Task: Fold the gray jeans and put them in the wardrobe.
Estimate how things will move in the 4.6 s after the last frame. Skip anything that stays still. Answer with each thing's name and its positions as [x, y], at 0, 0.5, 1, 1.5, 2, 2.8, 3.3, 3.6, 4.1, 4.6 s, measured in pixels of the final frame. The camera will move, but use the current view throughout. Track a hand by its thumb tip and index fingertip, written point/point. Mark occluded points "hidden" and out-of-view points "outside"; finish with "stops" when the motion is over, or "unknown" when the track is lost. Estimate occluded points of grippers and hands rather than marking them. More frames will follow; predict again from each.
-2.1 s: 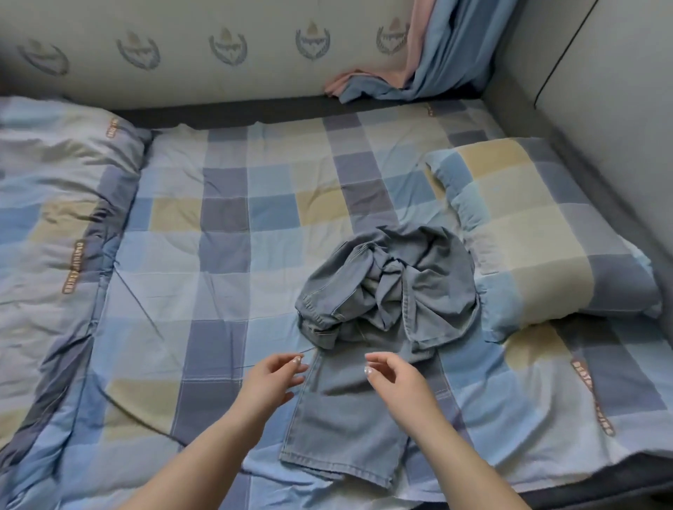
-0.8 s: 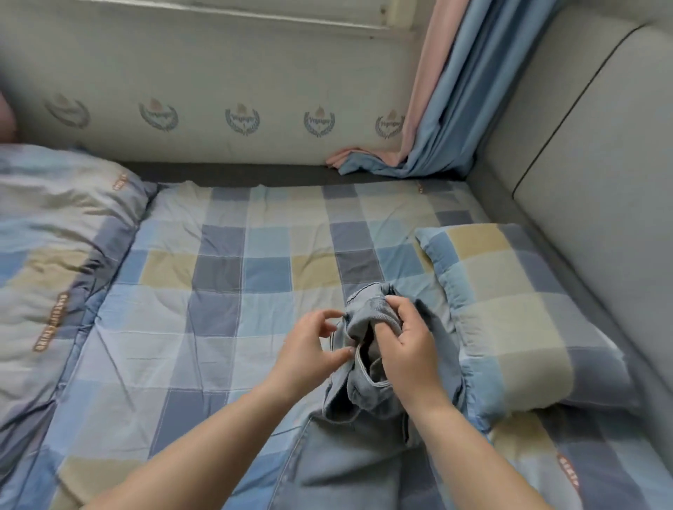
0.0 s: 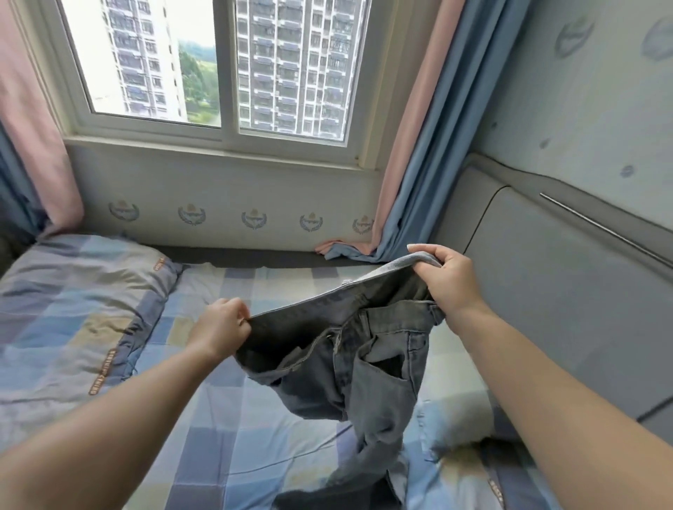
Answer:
gray jeans: [352, 379] [360, 365] [264, 282] [278, 118] outside [23, 490] outside outside outside outside
left hand: [244, 319]/[247, 317] [210, 229]/[231, 221] outside unknown
right hand: [414, 262]/[406, 249] [456, 241]/[448, 227] [454, 195]/[445, 211] outside outside [89, 258]/[80, 254] outside outside outside outside

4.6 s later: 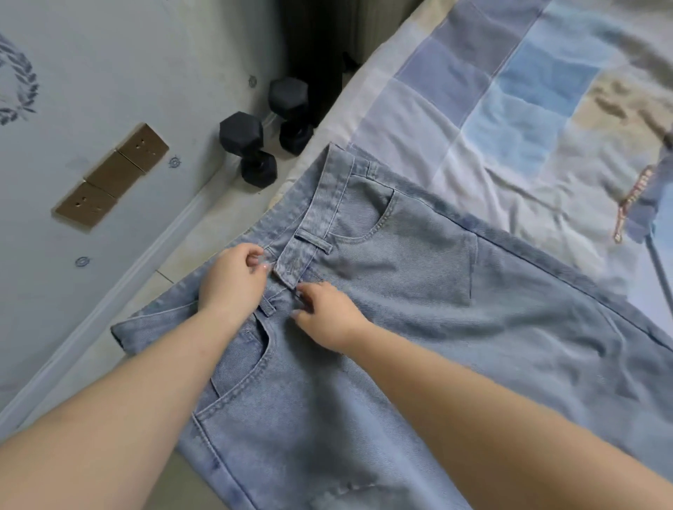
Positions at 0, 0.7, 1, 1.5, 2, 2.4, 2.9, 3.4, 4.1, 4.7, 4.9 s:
gray jeans: [431, 336] [382, 340] [382, 340] outside outside outside outside [542, 481] outside outside [618, 491]
left hand: [261, 263]/[264, 256] [663, 421]/[652, 392] outside outside outside outside outside outside [249, 460]/[244, 467] [283, 399]/[250, 411] [274, 394]/[252, 405]
right hand: [296, 309]/[298, 292] outside outside outside outside outside outside outside outside outside outside

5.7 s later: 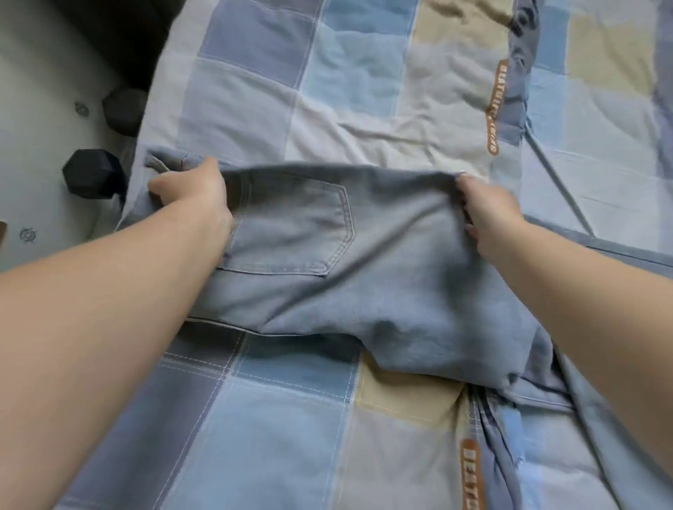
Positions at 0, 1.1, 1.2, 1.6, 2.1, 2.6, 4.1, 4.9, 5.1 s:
gray jeans: [421, 273] [641, 375] [665, 377] outside outside outside [569, 342] [443, 325] [446, 331]
left hand: [210, 159]/[197, 168] outside outside outside outside outside [534, 413]/[524, 397] [235, 292]/[220, 298] [226, 308]/[210, 310]
right hand: [455, 169]/[449, 184] outside outside outside outside outside [584, 434]/[585, 440] [428, 429]/[429, 441] [426, 441]/[426, 452]

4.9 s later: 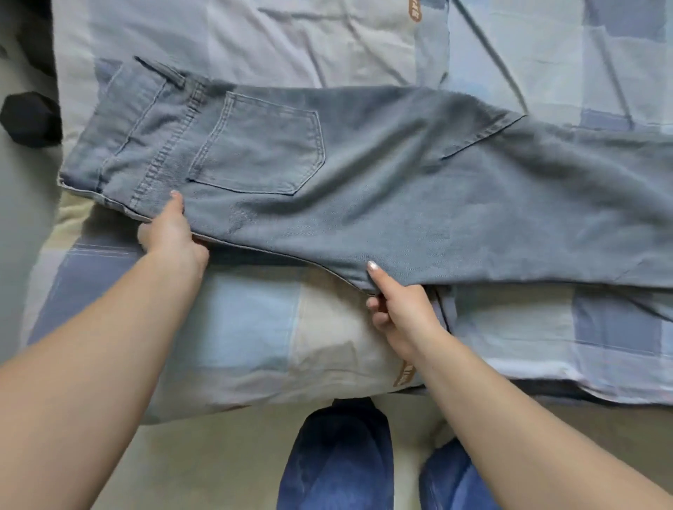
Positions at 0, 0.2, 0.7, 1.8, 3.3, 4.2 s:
gray jeans: [379, 189] [384, 198] [411, 203] [481, 163] outside [656, 213]
left hand: [184, 187]/[175, 200] [181, 206]/[170, 215] [169, 193]/[170, 202] [466, 215]/[500, 118] outside [519, 205]/[519, 202]
right hand: [366, 268]/[368, 278] [368, 280]/[370, 291] [332, 177]/[334, 173] [448, 55]/[437, 70] outside [629, 204]/[639, 176]

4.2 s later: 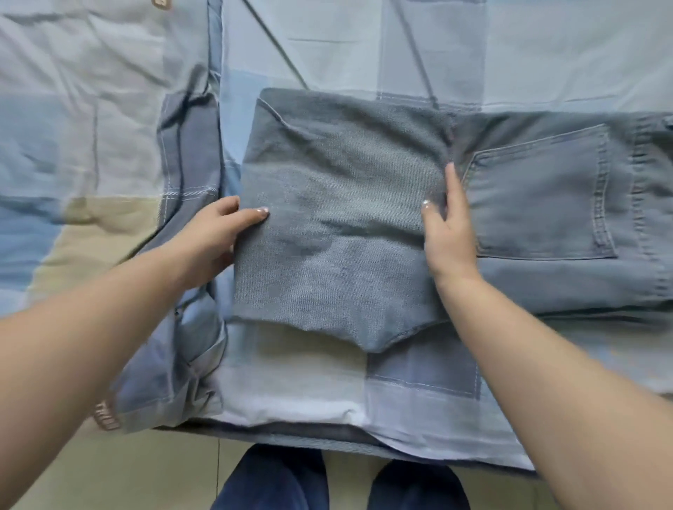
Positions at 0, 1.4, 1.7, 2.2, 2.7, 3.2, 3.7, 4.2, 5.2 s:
gray jeans: [442, 216] [672, 239] [603, 225] [529, 325] [506, 346] [495, 344] [489, 337] [513, 380] hidden
left hand: [268, 212]/[273, 208] outside [530, 213]/[490, 211] [443, 300]/[439, 299] [464, 192]/[415, 206] [419, 190]/[407, 218] [421, 332]/[407, 320] [446, 346]/[418, 323] unknown
right hand: [422, 205]/[445, 170] [643, 359]/[635, 351] outside [639, 389]/[594, 368] [641, 203]/[594, 229] [640, 233]/[597, 259] [563, 352]/[574, 352] [626, 425]/[592, 400] unknown

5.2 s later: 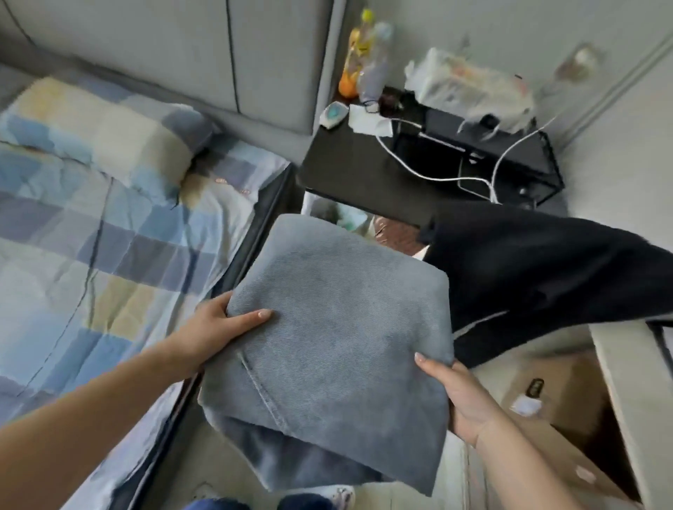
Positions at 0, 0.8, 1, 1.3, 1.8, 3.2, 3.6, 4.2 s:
gray jeans: [331, 352] outside outside outside outside outside outside outside
left hand: [269, 320]/[267, 302] outside outside outside outside outside outside outside
right hand: [411, 360]/[395, 354] outside outside outside outside outside outside outside

